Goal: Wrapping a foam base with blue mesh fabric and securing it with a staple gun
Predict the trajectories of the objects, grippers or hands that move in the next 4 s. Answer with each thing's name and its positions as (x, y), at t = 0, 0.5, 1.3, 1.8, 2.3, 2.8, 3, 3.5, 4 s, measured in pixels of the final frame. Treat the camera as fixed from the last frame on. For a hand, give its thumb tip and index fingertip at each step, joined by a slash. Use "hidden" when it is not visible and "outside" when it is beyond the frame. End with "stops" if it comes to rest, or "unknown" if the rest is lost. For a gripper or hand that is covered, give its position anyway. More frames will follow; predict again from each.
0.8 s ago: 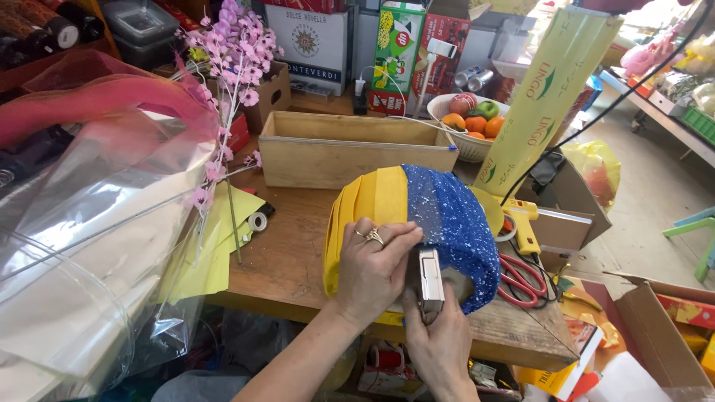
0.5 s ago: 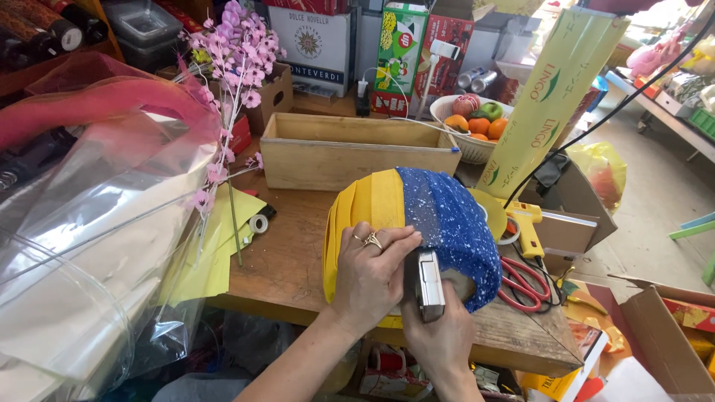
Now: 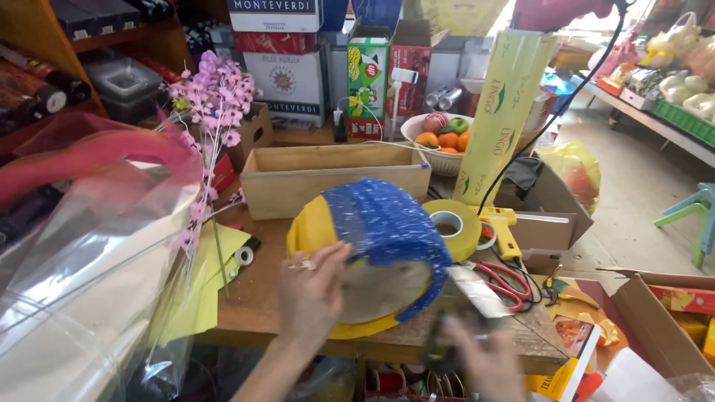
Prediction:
round base wrapped in blue and yellow fabric: (369, 257) (332, 256) (350, 261) (358, 248) (366, 274) (378, 261) (379, 273) (379, 259) (374, 260)
metal staple gun: (469, 305) (477, 296) (523, 319) (523, 319) (497, 309) (508, 317) stops
left hand: (334, 267)/(349, 245) (243, 251)/(235, 233) (290, 314)/(298, 325) (287, 262)/(291, 267) (280, 245)/(282, 255) (279, 276)/(300, 277) (277, 289)/(292, 286) (290, 266)/(309, 266) outside
right hand: (448, 317)/(444, 308) (457, 271)/(484, 268) (383, 208)/(379, 204) (443, 247)/(438, 244) (456, 293)/(458, 288) (447, 235)/(432, 240) (459, 238)/(443, 244) (457, 263)/(435, 259) outside

